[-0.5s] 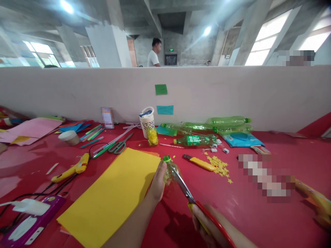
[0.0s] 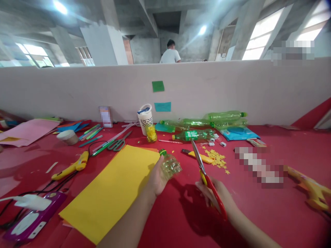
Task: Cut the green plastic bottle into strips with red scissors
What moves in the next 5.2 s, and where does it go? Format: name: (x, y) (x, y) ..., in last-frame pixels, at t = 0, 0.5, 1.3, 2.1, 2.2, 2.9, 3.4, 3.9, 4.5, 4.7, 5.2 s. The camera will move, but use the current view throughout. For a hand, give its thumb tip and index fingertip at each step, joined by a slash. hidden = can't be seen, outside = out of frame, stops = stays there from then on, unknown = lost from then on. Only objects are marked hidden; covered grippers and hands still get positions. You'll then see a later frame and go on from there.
green plastic bottle top: (170, 165) (176, 166) (183, 177) (165, 164) (160, 162) (160, 162) stops
red-handled scissors: (204, 172) (202, 176) (196, 181) (200, 181) (199, 187) (193, 194) (192, 192) (191, 193) (188, 195) stops
left hand: (164, 157)/(171, 157) (169, 156)/(178, 158) (178, 169)/(187, 168) (159, 158)/(166, 156) (153, 155)/(160, 154) (153, 154)/(161, 155) (156, 156)/(164, 157) stops
right hand: (194, 182)/(204, 190) (194, 181)/(202, 187) (191, 187)/(198, 189) (195, 192)/(204, 196) (197, 201)/(206, 203) (194, 207)/(202, 213) (192, 200)/(199, 213) (194, 203)/(196, 213) (186, 200)/(199, 218) (184, 202)/(199, 216) (186, 200)/(198, 218)

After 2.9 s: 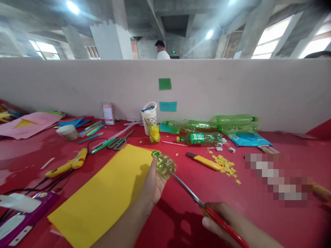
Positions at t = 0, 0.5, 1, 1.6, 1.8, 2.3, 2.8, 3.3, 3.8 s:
left hand: (156, 156)/(165, 158) (160, 158)/(168, 159) (160, 158)/(168, 159) (160, 159)/(167, 158) (159, 159)/(166, 158) (162, 159)/(168, 159) stops
right hand: (204, 224)/(213, 230) (203, 214)/(209, 230) (205, 218)/(206, 230) (196, 214)/(210, 238) (192, 215)/(209, 234) (196, 214)/(208, 236) (193, 212)/(205, 234) (188, 214)/(205, 235) (197, 213)/(205, 234)

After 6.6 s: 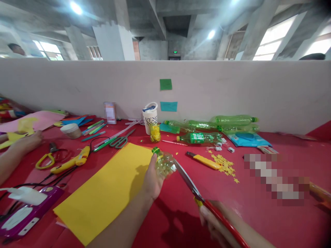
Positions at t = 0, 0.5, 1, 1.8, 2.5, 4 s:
red-handled scissors: (200, 198) (201, 206) (200, 201) (197, 201) (197, 201) (194, 203)
left hand: (158, 154)/(165, 155) (158, 155)/(165, 155) (158, 153)/(164, 155) (163, 157)/(168, 158) stops
right hand: (200, 204)/(204, 224) (199, 223)/(207, 229) (195, 211)/(213, 224) (197, 209)/(205, 225) (197, 205)/(205, 225) (190, 209)/(205, 230)

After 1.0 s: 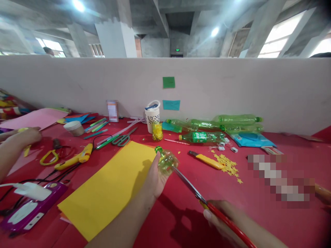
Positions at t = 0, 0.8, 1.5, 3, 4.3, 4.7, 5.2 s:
green plastic bottle top: (167, 161) (171, 164) stops
red-handled scissors: (203, 200) (201, 201) (200, 200) (198, 203) stops
left hand: (161, 152)/(167, 154) (165, 155)/(171, 156) stops
right hand: (199, 210)/(217, 224) (201, 209)/(208, 225) (200, 205)/(208, 225) (193, 208)/(208, 230) (197, 205)/(205, 226) (199, 206)/(205, 231) (198, 208)/(202, 227)

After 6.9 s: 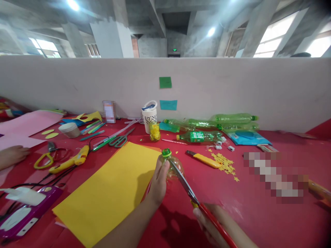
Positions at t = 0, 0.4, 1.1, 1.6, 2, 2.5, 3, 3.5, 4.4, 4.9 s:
green plastic bottle top: (172, 166) (171, 166) (165, 163) (168, 165) (169, 166) (171, 167) (171, 167) (170, 167) stops
red-handled scissors: (195, 201) (200, 202) (210, 203) (208, 207) (207, 206) (206, 207) (205, 206) (204, 207) stops
left hand: (167, 162)/(169, 158) (165, 159)/(168, 156) (159, 155)/(166, 156) (164, 157)/(169, 157) (164, 158)/(169, 158) (166, 159)/(171, 160) (166, 161)/(170, 160) (166, 159)/(169, 159) (167, 161)/(168, 158) (169, 162)/(168, 156)

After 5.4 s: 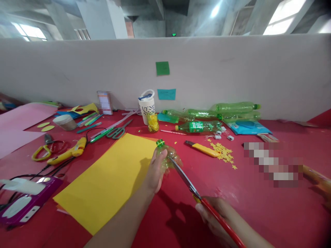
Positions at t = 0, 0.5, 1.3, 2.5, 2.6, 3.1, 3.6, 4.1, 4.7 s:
green plastic bottle top: (168, 156) (167, 156) (168, 158) (172, 159) (172, 159) (171, 158) (173, 160) (173, 159) (161, 154)
red-handled scissors: (198, 197) (196, 196) (197, 196) (199, 194) (199, 194) (199, 193) (199, 192) (200, 193) (205, 190)
left hand: (165, 152)/(165, 148) (162, 148)/(166, 148) (164, 149)/(166, 148) (164, 155)/(164, 151) (165, 155)/(165, 152) (164, 155)/(165, 150) (169, 156)/(172, 152) (169, 156)/(171, 153) (154, 145)/(160, 145)
right hand: (189, 204)/(209, 218) (196, 200)/(206, 221) (190, 201)/(207, 219) (193, 196)/(207, 218) (195, 198)/(208, 219) (198, 197)/(208, 217) (196, 194)/(208, 218) (193, 198)/(210, 219) (202, 203)/(212, 214)

